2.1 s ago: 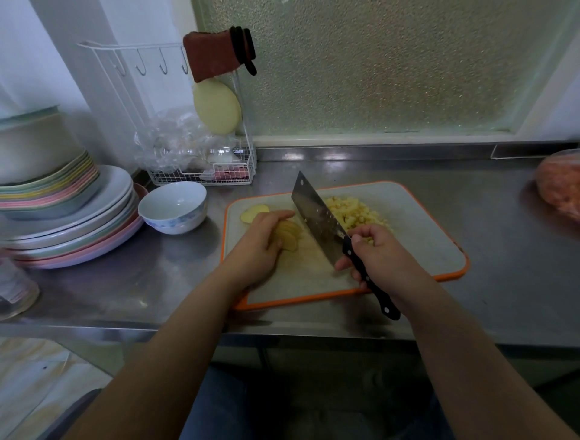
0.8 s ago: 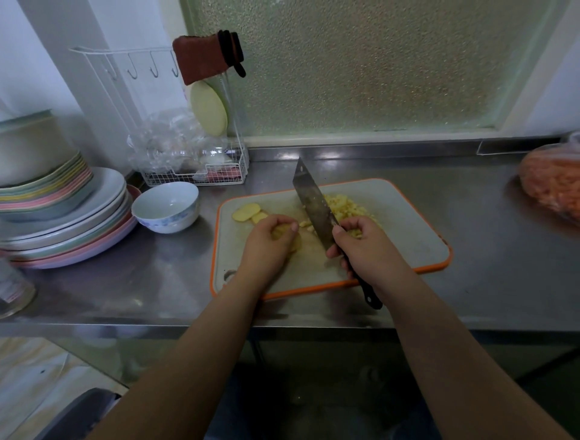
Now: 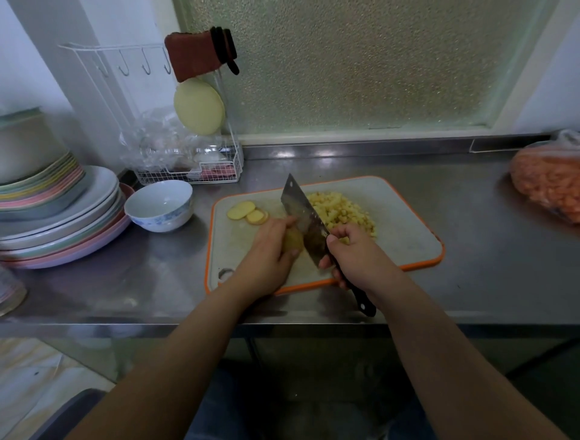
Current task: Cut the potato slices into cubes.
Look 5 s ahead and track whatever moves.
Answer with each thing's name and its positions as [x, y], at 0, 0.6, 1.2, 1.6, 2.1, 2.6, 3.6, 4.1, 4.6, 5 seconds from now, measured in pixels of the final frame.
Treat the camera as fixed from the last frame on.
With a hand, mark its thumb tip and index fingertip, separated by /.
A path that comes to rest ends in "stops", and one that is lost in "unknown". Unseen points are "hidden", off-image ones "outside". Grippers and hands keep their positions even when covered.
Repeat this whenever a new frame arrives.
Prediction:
cleaver with black handle: [311, 227] [314, 227] [305, 233] [299, 231] [293, 224] [295, 225] [300, 229] [301, 223] [293, 228] [299, 219]
stack of potato slices: [291, 239] [291, 237] [283, 246] [284, 244] [292, 249] [290, 248] [292, 250] stops
left hand: [297, 247]/[297, 213] [279, 240]/[298, 229] [295, 260]/[281, 242] [298, 252]/[284, 244] [305, 260]/[290, 244] [302, 249]/[291, 244] [299, 246]/[293, 244] [294, 244]/[294, 241] [295, 246]/[293, 242] [291, 244]/[289, 244]
right hand: [327, 232]/[324, 232] [333, 232]/[331, 232] [319, 232]/[322, 252] [318, 230]/[325, 247] [319, 227]/[326, 243] [319, 243]/[327, 247] [322, 251]/[332, 254] [323, 238]/[333, 240] [318, 249]/[329, 250] [320, 239]/[337, 246]

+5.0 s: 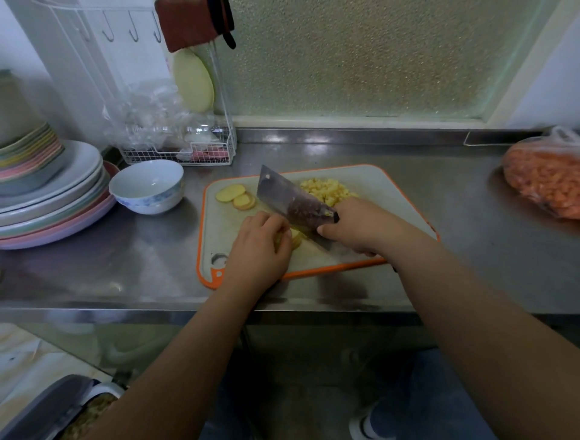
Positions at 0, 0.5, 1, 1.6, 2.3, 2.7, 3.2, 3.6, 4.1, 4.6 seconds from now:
cleaver with black handle: [297, 205] [291, 213] [292, 211] [287, 211] [291, 206] [285, 213] [291, 217] [287, 213] [281, 218] [282, 209]
left hand: [288, 231]/[286, 231] [288, 232]/[289, 229] [284, 232]/[280, 235] [286, 233]/[286, 232] [279, 234]/[278, 237] [281, 234]/[281, 235] [280, 233]/[279, 238] [281, 235]/[280, 236] [280, 235]/[278, 237] [276, 235]/[276, 239]
right hand: [319, 226]/[336, 234] [324, 231]/[332, 232] [311, 233]/[329, 240] [318, 230]/[328, 233] [310, 229]/[325, 234] [317, 235]/[326, 238] [309, 241]/[329, 245] [314, 233]/[327, 239] [300, 244]/[311, 245] [304, 232]/[318, 236]

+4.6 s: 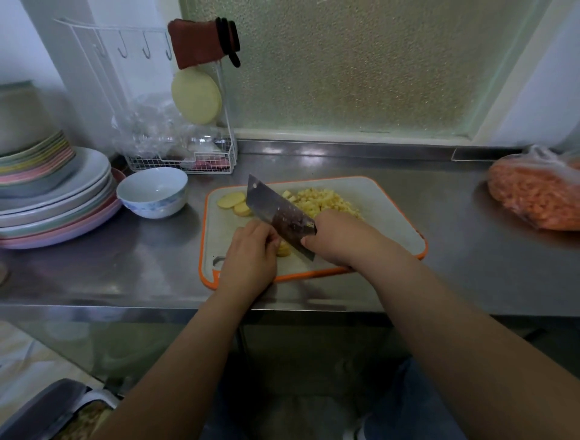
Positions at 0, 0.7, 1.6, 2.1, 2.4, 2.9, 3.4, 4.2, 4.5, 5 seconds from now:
cleaver with black handle: [282, 214] [284, 227] [278, 223] [284, 214] [288, 215] [284, 210] [285, 211] [279, 222] [274, 214] [271, 223]
left hand: [275, 239]/[275, 243] [283, 205]/[284, 203] [282, 214]/[282, 212] [282, 222]/[275, 221] [305, 205]/[298, 210] [276, 236]/[272, 238] [278, 243]/[273, 242] stops
right hand: [302, 236]/[315, 240] [309, 236]/[312, 237] [307, 229]/[309, 230] [299, 216]/[315, 204] [300, 224]/[319, 210] [307, 227]/[316, 235] [307, 227]/[316, 233] [297, 240]/[303, 245] [297, 229]/[306, 235] [292, 242]/[297, 246]

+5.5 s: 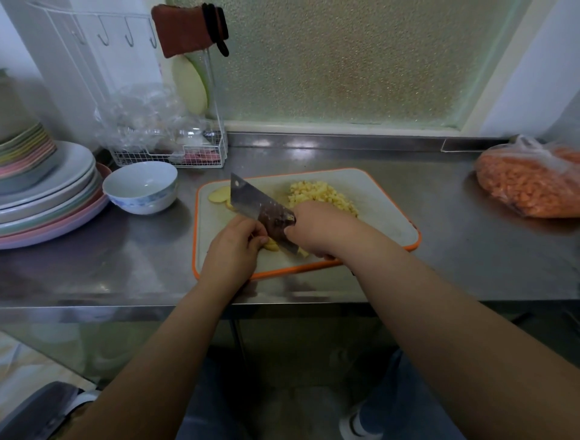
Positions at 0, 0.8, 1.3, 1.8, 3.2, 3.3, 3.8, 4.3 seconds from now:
cleaver with black handle: [266, 210] [269, 218] [281, 229] [280, 230] [315, 183] [307, 187] [324, 174] [334, 183]
stack of potato slices: [270, 244] [269, 247] [272, 244] [272, 244] [296, 239] [298, 240] [305, 239] [301, 230]
left hand: [264, 237]/[263, 237] [263, 239]/[261, 240] [282, 178]/[274, 200] [304, 189]/[282, 222] [312, 256]/[305, 216] [312, 255]/[305, 216] [321, 244]/[313, 233] [308, 230]/[297, 223]
right hand: [291, 227]/[298, 233] [289, 236]/[295, 241] [284, 233]/[305, 237] [290, 232]/[302, 221] [336, 211]/[353, 212] [329, 214]/[347, 211] [342, 203]/[355, 203] [342, 200]/[356, 205]

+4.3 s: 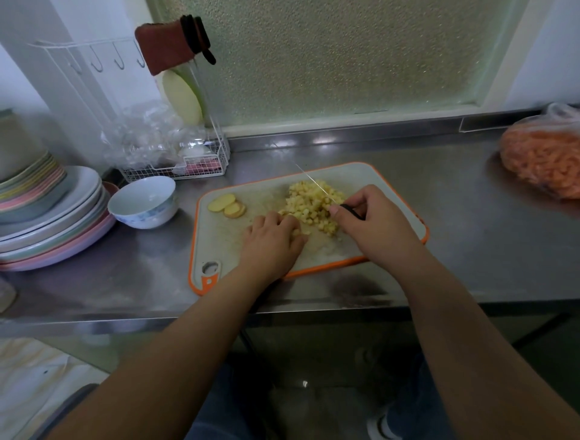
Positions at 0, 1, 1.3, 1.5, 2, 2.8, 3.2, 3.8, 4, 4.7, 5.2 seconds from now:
cleaver with black handle: [318, 185] [288, 213] [289, 210] [292, 207] [300, 202] [288, 205] [283, 205] [287, 206] [290, 193] [284, 211] [278, 210]
stack of potato slices: [295, 234] [264, 239] [268, 236] [273, 229] [282, 226] [273, 233] [278, 232] [279, 234] stops
left hand: [303, 233]/[294, 226] [272, 269]/[263, 212] [282, 246]/[262, 208] [282, 232]/[257, 209] [297, 231]/[268, 209] [281, 247]/[268, 229] [282, 241]/[269, 233] [283, 241]/[272, 232] [287, 248]/[272, 229] [280, 245]/[272, 237] [281, 245]/[273, 237]
right hand: [328, 202]/[344, 206] [305, 215]/[314, 221] [307, 214]/[315, 220] [313, 210]/[320, 217] [321, 206]/[327, 215] [312, 207]/[317, 221] [307, 205]/[312, 219] [305, 218]/[313, 223] [312, 214]/[319, 216] [306, 225]/[309, 225] [303, 220]/[307, 223]

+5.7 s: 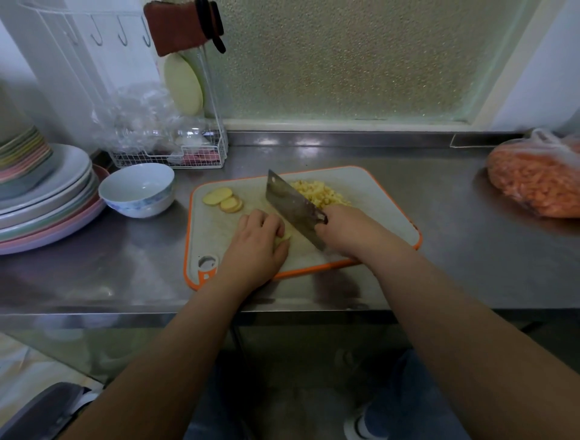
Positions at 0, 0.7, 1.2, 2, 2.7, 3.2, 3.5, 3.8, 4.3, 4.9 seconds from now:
cleaver with black handle: [296, 208] [278, 212] [292, 204] [278, 205] [272, 214] [269, 212] [265, 220] [280, 214] [267, 220] [271, 212]
stack of potato slices: [282, 239] [280, 240] [278, 238] [276, 239] [272, 243] [274, 246] [274, 248] [274, 250] [275, 253] [269, 253]
left hand: [287, 242]/[277, 233] [281, 242]/[273, 235] [281, 243]/[273, 232] [281, 245]/[274, 238] [275, 242]/[271, 239] [270, 248]/[269, 243] [269, 246]/[269, 244] [272, 247]/[270, 243] [269, 245]/[266, 245] [265, 247]/[263, 245]
right hand: [317, 225]/[319, 225] [305, 230]/[304, 233] [314, 225]/[318, 232] [303, 224]/[308, 229] [297, 232]/[301, 234] [296, 228]/[301, 232] [295, 239]/[296, 241] [301, 232]/[307, 235] [291, 234]/[298, 240] [295, 232]/[302, 238]

